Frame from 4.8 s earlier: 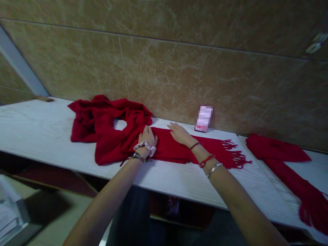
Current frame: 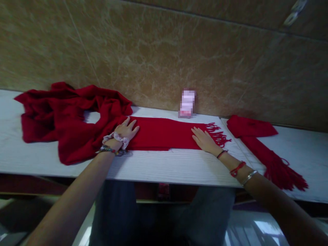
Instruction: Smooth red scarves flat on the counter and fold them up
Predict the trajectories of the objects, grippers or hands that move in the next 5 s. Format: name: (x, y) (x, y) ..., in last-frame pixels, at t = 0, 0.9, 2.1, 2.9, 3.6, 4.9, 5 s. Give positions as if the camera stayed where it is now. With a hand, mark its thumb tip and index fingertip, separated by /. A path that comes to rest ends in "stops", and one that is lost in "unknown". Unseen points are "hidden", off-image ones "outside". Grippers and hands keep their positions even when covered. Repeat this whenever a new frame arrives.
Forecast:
left hand: (138, 126)/(135, 121) (192, 149)/(193, 146) (188, 144)/(194, 143) (190, 146)/(191, 145) (190, 145)/(190, 140) (187, 149)/(193, 149) (188, 150)/(194, 149)
right hand: (193, 137)/(191, 130) (214, 147)/(208, 147) (208, 149)/(202, 145) (215, 144)/(206, 144) (212, 144)/(206, 144) (216, 151)/(208, 153) (216, 151)/(208, 154)

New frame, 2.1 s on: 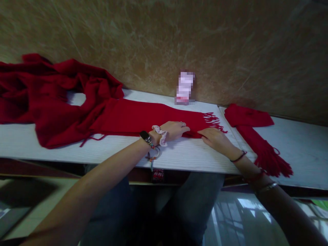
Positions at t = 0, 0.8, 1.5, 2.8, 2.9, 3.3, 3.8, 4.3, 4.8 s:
right hand: (202, 137)/(197, 133) (209, 133)/(201, 132) (207, 132)/(200, 132) (210, 139)/(201, 141) (210, 140)/(201, 142) (212, 136)/(206, 140) (197, 134)/(196, 125) (199, 132)/(196, 125) (195, 126)/(193, 119)

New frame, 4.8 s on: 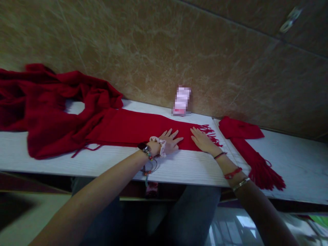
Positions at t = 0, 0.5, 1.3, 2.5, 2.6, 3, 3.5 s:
left hand: (176, 146)/(181, 139) (176, 146)/(181, 139) (177, 144)/(176, 134) unknown
right hand: (192, 137)/(190, 130) (187, 131)/(184, 125) (184, 143)/(184, 133) (163, 127)/(166, 118) (148, 128)/(150, 116) (155, 128)/(155, 121) (191, 130)/(190, 125)

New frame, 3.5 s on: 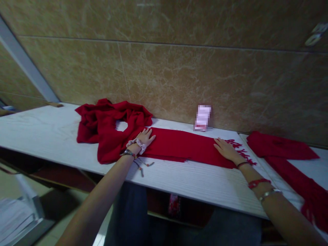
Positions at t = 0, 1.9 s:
right hand: (214, 145)/(213, 139) (195, 146)/(197, 136)

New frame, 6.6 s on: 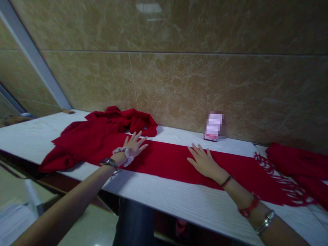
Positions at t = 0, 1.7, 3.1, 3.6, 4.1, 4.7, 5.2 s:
long red fringed scarf: (159, 159) (166, 159) (166, 160) (164, 169) (162, 169) (171, 165) (167, 152)
right hand: (187, 159)/(187, 149) (244, 169)/(241, 159) (252, 158)/(249, 157) (293, 198)/(275, 193) (293, 207)/(277, 200) (210, 178)/(202, 164) (201, 163)/(197, 153)

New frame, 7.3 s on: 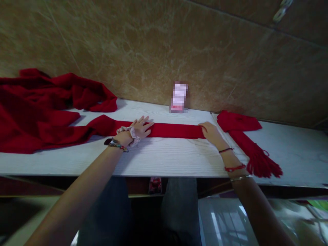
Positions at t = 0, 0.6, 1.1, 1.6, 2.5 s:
left hand: (152, 130)/(156, 123) (175, 134)/(178, 127) stops
right hand: (205, 128)/(198, 125) (215, 128)/(211, 127) (214, 127)/(212, 126) unknown

